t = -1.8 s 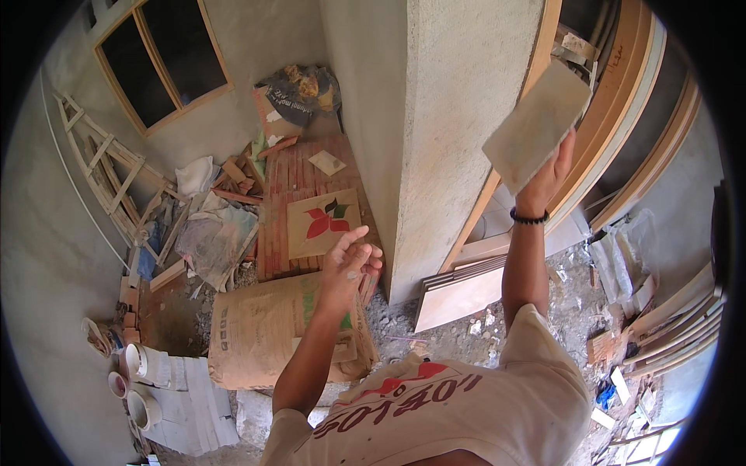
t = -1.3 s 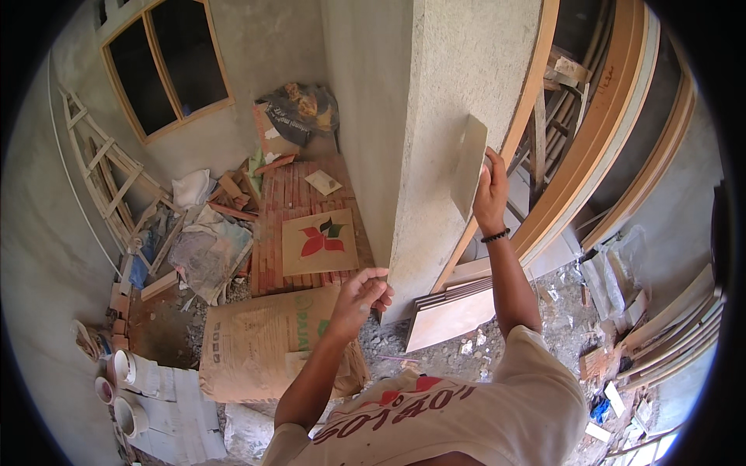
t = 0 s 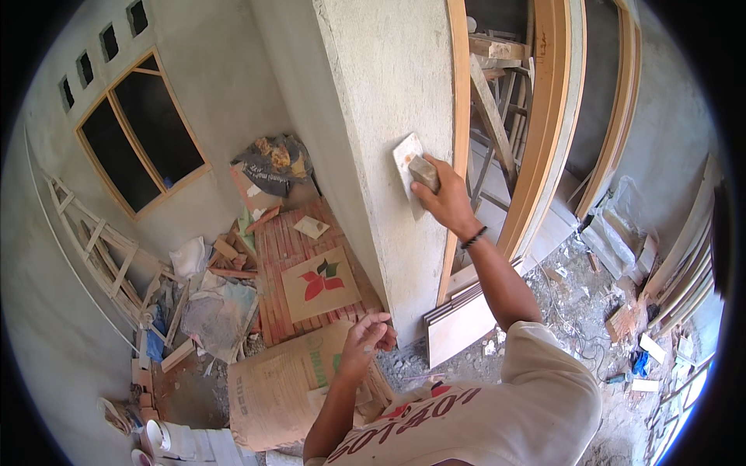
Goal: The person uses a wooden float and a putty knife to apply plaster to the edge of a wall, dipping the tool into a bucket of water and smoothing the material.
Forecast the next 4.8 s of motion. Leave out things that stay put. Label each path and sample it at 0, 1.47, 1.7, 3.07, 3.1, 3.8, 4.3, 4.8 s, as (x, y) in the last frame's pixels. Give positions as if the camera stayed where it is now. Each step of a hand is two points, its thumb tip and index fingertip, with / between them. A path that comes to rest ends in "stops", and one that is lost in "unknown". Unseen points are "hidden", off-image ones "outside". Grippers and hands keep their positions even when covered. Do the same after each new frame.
pale rectangular float with dark wooden handle: (415, 170) (416, 302) (427, 304) (435, 322) (434, 322) (447, 320) (433, 318) (428, 314)
left hand: (381, 325)/(386, 319) (393, 294)/(396, 287) (407, 295)/(404, 290) (426, 317)/(408, 313) (426, 317)/(408, 313) (425, 315)/(414, 313) (405, 314)/(398, 305) (404, 304)/(394, 300)
right hand: (416, 185)/(426, 160) (423, 282)/(399, 288) (432, 286)/(409, 291) (434, 309)/(419, 307) (434, 309)/(419, 307) (432, 328)/(423, 323) (426, 311)/(421, 321) (422, 308)/(406, 310)

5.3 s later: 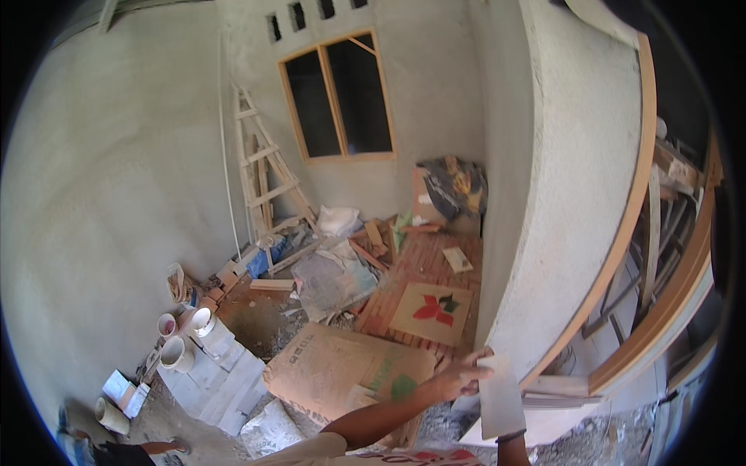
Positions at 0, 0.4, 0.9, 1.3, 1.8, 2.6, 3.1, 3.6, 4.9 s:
pale rectangular float with dark wooden handle: (501, 396) (506, 395) (503, 403) (505, 402) (510, 403) (512, 409) (524, 411) (520, 412) (505, 424)
left hand: (491, 372)/(489, 364) (488, 363)/(493, 364) (489, 377)/(494, 375) (492, 375)/(488, 370) (499, 379)/(501, 369) (511, 390)/(509, 379) (516, 385)/(513, 386) (511, 389)/(510, 391) (481, 406)/(490, 412)
right hand: (494, 389)/(486, 382) (503, 385)/(488, 376) (500, 395)/(489, 383) (513, 392)/(500, 379) (515, 392)/(503, 378) (509, 394)/(499, 381) (524, 396)/(514, 385) (522, 399)/(512, 388) (515, 409)/(501, 401)

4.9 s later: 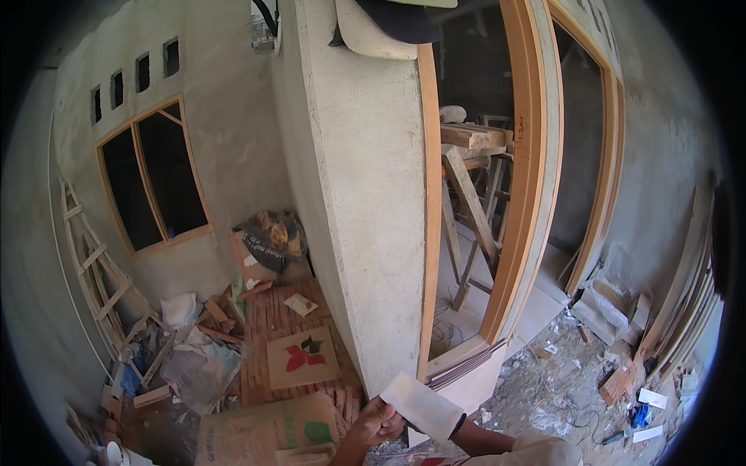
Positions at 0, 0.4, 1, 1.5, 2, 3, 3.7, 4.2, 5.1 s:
pale rectangular float with dark wooden handle: (422, 407) (421, 405) (422, 417) (404, 236) (401, 248) (417, 219) (408, 394) (384, 407) (388, 394)
tan rectangular wooden float: (305, 456) (305, 456) (305, 456) (305, 456) (305, 456) (305, 456) (304, 448) (275, 445) (276, 430)
left hand: (385, 404)/(398, 405) (374, 394)/(383, 401) (381, 402)/(388, 410) (360, 391)/(360, 395) (359, 391)/(360, 397) (385, 447)/(384, 451) (303, 452)/(296, 443) (266, 453)/(277, 435) (250, 435)/(280, 417)
right hand: (422, 391)/(405, 394) (425, 390)/(406, 391) (423, 407)/(406, 405) (402, 243)/(407, 212) (401, 247)/(402, 220) (404, 200)/(408, 176) (409, 388)/(405, 374) (383, 402)/(377, 388) (382, 382)/(369, 391)

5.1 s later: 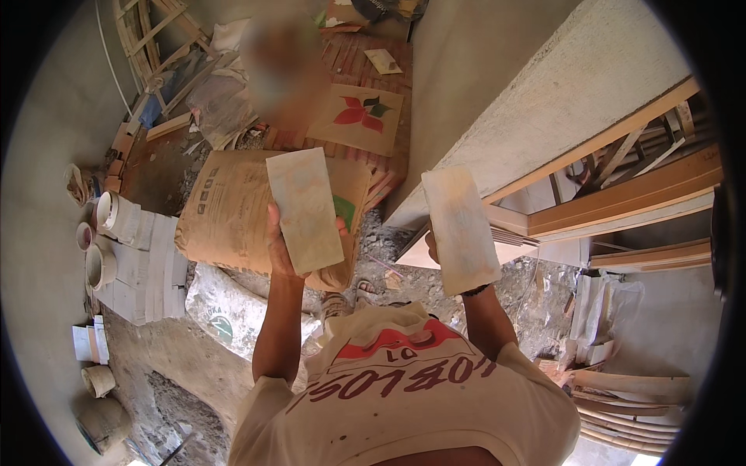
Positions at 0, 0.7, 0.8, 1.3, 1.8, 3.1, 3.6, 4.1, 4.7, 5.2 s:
pale rectangular float with dark wooden handle: (460, 230) (605, 137) (609, 91) (569, 102) hidden outside (494, 59) (424, 208) (462, 292) (476, 330)
tan rectangular wooden float: (304, 210) (321, 198) (326, 194) (320, 201) (344, 204) (274, 226) (260, 237) (264, 200) (370, 157) (380, 150)
left hand: (263, 206)/(315, 188) (284, 190)/(329, 179) (290, 187)/(333, 178) (287, 194)/(326, 185) (314, 195)/(355, 192) (246, 221)/(281, 212) (228, 235)/(264, 226) (249, 192)/(262, 183) (377, 147)/(378, 144) (396, 152)/(390, 143)
right hand: (464, 212)/(442, 210) (596, 142)/(618, 128) (602, 99)/(624, 84) (563, 111)/(578, 91) unknown

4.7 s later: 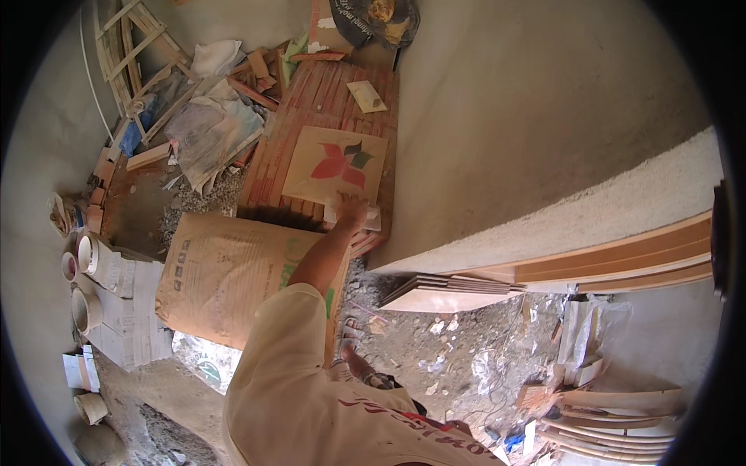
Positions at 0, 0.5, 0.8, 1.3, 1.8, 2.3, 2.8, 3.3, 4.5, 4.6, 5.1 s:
pale rectangular float with dark wooden handle: (444, 368) (458, 389) (428, 311) (322, 344) (308, 435) outside (239, 449) outside (106, 449) (93, 436) (58, 404)
left hand: (360, 209)/(362, 204) (381, 214)/(375, 203) (361, 274)/(365, 265) (271, 369)/(282, 363) (280, 464)/(286, 461) outside outside outside outside/(102, 459) (92, 458)/(89, 448) unknown
right hand: (449, 423)/(447, 423) (467, 388)/(466, 382) (442, 308)/(426, 303) (340, 313)/(320, 323) (323, 401)/(310, 411) (273, 434)/(270, 444) (233, 420)/(233, 427) (193, 461)/(200, 464) (119, 444)/(116, 442) (106, 431)/(102, 429) (73, 407)/(71, 406)

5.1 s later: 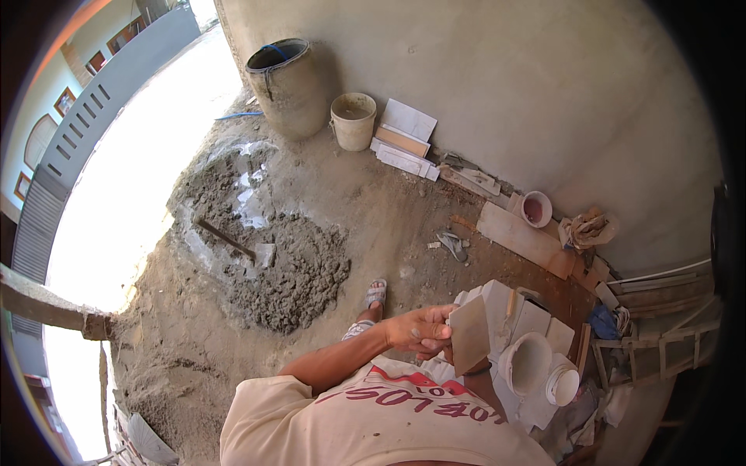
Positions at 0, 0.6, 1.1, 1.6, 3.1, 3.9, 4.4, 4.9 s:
pale rectangular float with dark wooden handle: (470, 334) (485, 169) (481, 119) (463, 77) (488, 51) (503, 8) hidden hidden
left hand: (450, 327)/(469, 323) (472, 141)/(480, 147) (466, 101)/(468, 106) (456, 76)/(459, 80) (493, 54)/(489, 48) (506, 7)/outside unknown
right hand: (436, 337)/(438, 323) (472, 181)/(467, 174) (488, 122)/(480, 119) (465, 82)/(473, 72) (494, 152)/(492, 153) (505, 215)/(503, 217) (523, 223)/(523, 226) (528, 223)/(526, 228)

